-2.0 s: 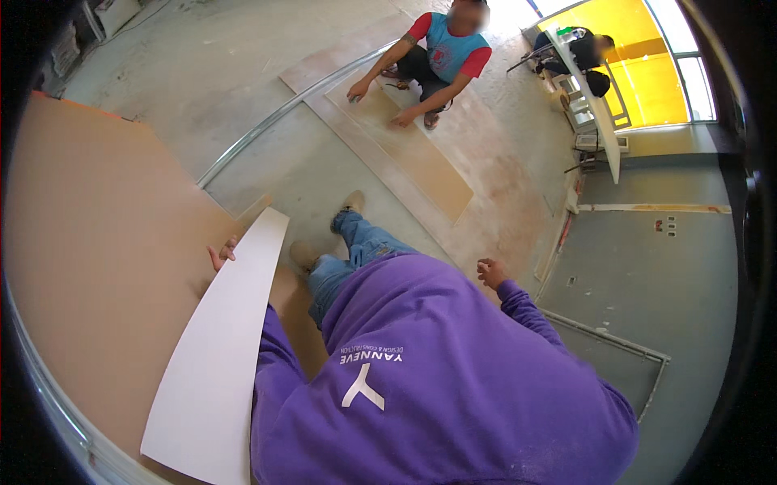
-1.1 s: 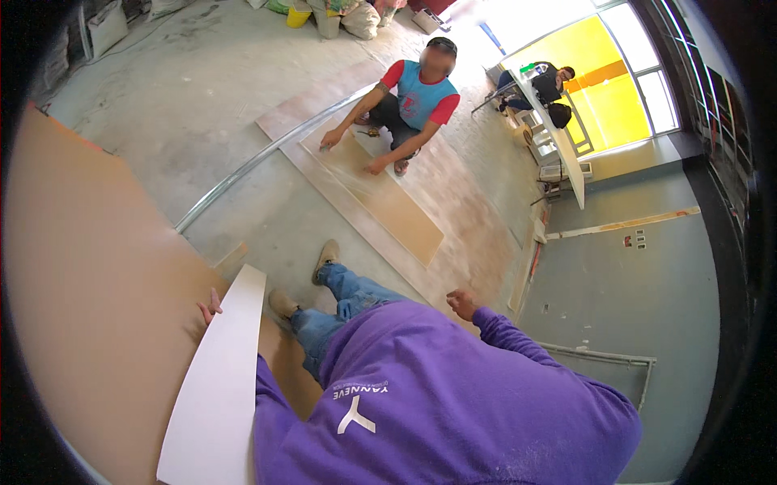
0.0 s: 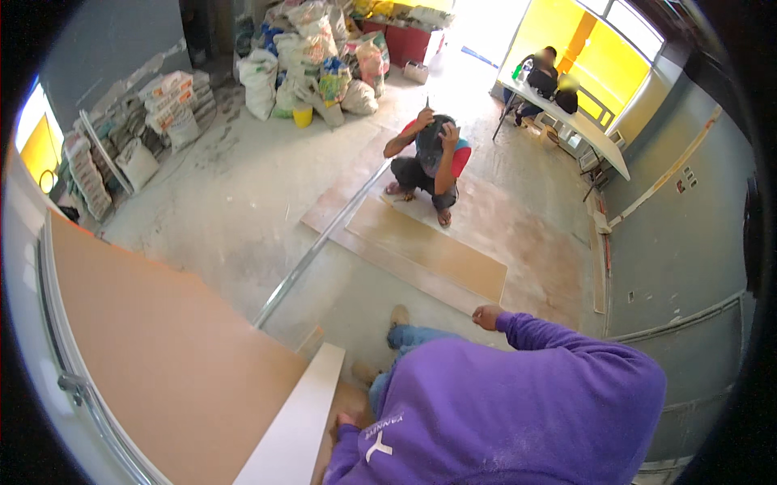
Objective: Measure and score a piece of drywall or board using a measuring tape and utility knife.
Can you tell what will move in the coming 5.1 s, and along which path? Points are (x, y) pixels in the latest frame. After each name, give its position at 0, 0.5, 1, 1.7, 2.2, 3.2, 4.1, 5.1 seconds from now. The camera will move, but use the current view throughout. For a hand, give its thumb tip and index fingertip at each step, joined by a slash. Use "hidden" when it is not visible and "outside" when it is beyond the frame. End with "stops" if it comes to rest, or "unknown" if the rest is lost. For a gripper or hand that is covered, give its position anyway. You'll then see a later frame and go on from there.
wide drywall panel with white face and brown back: (427, 249) (427, 249) (427, 249) (427, 249) (427, 249) (427, 249) (437, 264) (441, 263)
left hand: (342, 405)/(346, 401) (363, 387)/(365, 389) (430, 356)/(417, 358) (469, 337)/(453, 347) (485, 328)/(473, 335) (484, 285)/(478, 291) (466, 326)/(450, 319) (458, 322)/(447, 313)
right hand: (474, 321)/(474, 320) (488, 336)/(488, 336) (524, 373)/(520, 374) (525, 353)/(522, 355) (523, 350)/(528, 364) (511, 279)/(512, 279) (503, 245)/(504, 238) (469, 277)/(465, 285)

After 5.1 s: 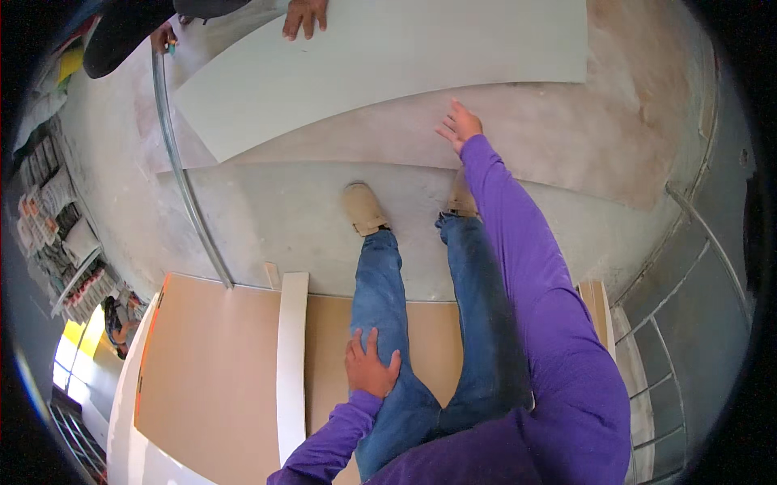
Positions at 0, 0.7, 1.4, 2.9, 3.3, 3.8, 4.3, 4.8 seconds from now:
wide drywall panel with white face and brown back: (382, 51) (375, 52) (378, 43) (411, 109) stops
left hand: (395, 355)/(372, 333) (356, 348)/(334, 325) (359, 344)/(335, 322) (374, 329)/(365, 304) (332, 308)/(324, 275) (303, 353)/(297, 342) (314, 357)/(306, 341) (302, 352)/(303, 336)
right hand: (451, 97)/(452, 104) (443, 68)/(440, 80) (456, 76)/(446, 81) (523, 223)/(522, 225) (568, 325)/(559, 325) (566, 350)/(564, 341) (543, 349)/(544, 329) (575, 330)/(575, 318)

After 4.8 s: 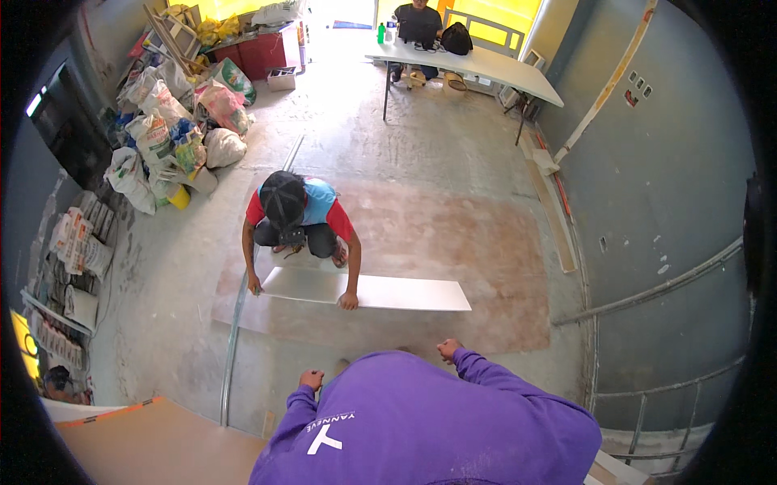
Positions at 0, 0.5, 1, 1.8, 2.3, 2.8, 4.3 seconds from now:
right hand: (436, 347)/(439, 349) (434, 353)/(436, 356) (438, 354)/(439, 356) (438, 356)/(440, 360) (434, 355)/(434, 357) (504, 170)/(556, 133) (417, 354)/(420, 354)

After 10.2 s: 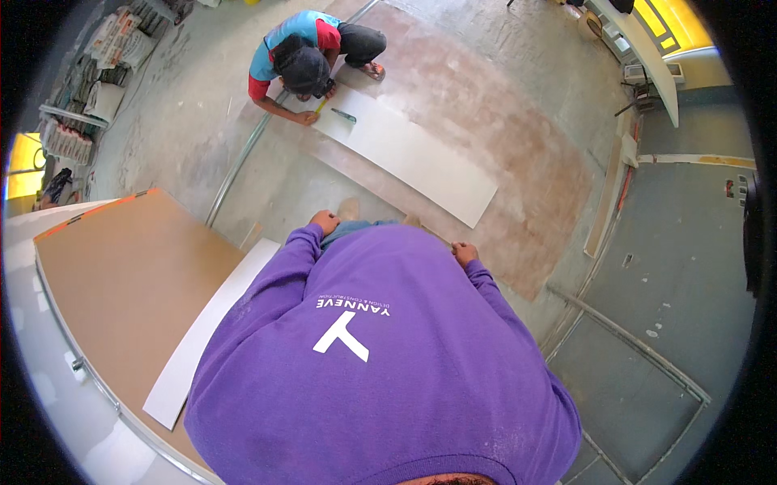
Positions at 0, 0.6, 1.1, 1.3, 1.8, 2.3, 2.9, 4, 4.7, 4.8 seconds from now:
left hand: (340, 221)/(334, 221) (360, 240)/(349, 246) (368, 246)/(356, 246) (375, 232)/(360, 215) (360, 212)/(345, 202) unknown
right hand: (451, 243)/(451, 245) (452, 268)/(458, 273) (468, 232)/(471, 239) (450, 196)/(453, 200) (426, 145)/(442, 142) unknown

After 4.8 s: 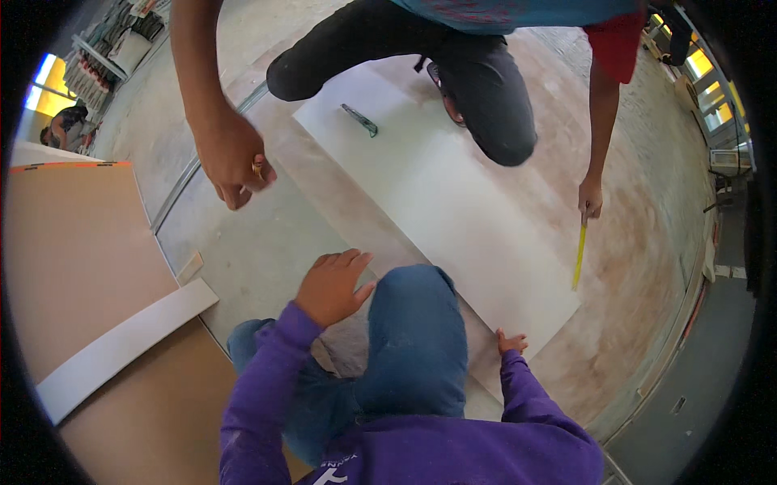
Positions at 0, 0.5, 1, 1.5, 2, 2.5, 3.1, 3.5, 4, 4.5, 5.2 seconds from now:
left hand: (371, 288)/(370, 255) (403, 295)/(408, 283) (407, 335)/(418, 324) (392, 310)/(399, 299) (393, 320)/(400, 310) (395, 313)/(402, 301) stops
right hand: (499, 330)/(526, 335) (510, 348)/(505, 358) (346, 404)/(370, 390) (341, 380)/(366, 360) (327, 411)/(343, 389) (329, 413)/(337, 393) (320, 420)/(333, 394) (318, 426)/(333, 398) (321, 427)/(334, 399) (322, 424)/(339, 400) (331, 419)/(340, 396)

